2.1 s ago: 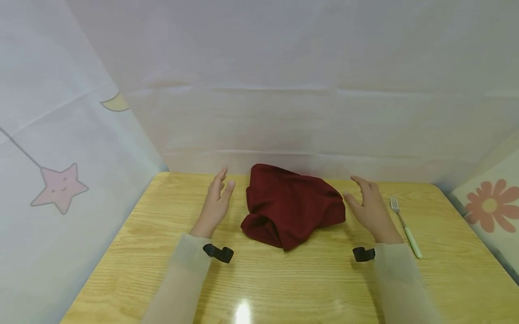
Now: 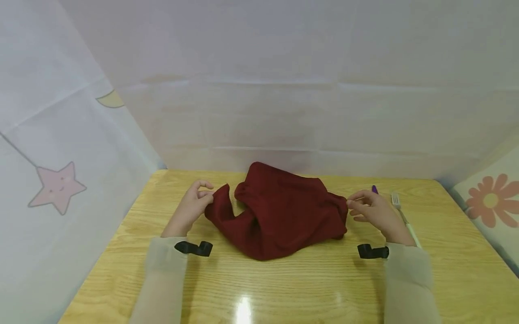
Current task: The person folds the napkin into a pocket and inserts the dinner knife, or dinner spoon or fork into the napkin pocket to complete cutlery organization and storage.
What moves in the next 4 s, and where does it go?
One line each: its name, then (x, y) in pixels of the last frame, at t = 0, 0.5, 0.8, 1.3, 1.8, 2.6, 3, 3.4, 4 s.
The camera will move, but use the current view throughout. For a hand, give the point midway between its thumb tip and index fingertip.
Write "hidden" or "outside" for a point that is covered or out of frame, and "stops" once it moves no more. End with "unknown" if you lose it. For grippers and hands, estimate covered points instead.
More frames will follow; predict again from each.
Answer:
left hand: (206, 194) (216, 200) (234, 206) (241, 208) (226, 201) (217, 201) (222, 196) (214, 187) (200, 198)
right hand: (340, 202) (326, 215) (327, 211) (330, 208) (345, 198) (351, 203) (354, 199) (363, 191) (359, 194)

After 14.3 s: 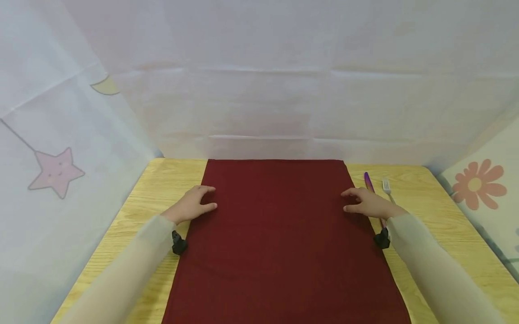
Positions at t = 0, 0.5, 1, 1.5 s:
left hand: (208, 196) (195, 177) (204, 173) (204, 162)
right hand: (335, 201) (345, 178) (341, 175) (349, 166)

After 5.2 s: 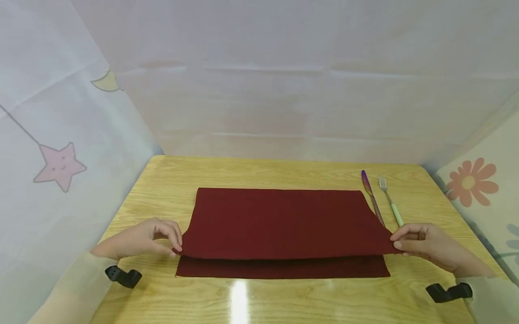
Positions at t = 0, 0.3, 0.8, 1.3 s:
left hand: (170, 253) (172, 267) (171, 272) (182, 254)
right hand: (388, 242) (382, 257) (379, 267) (371, 257)

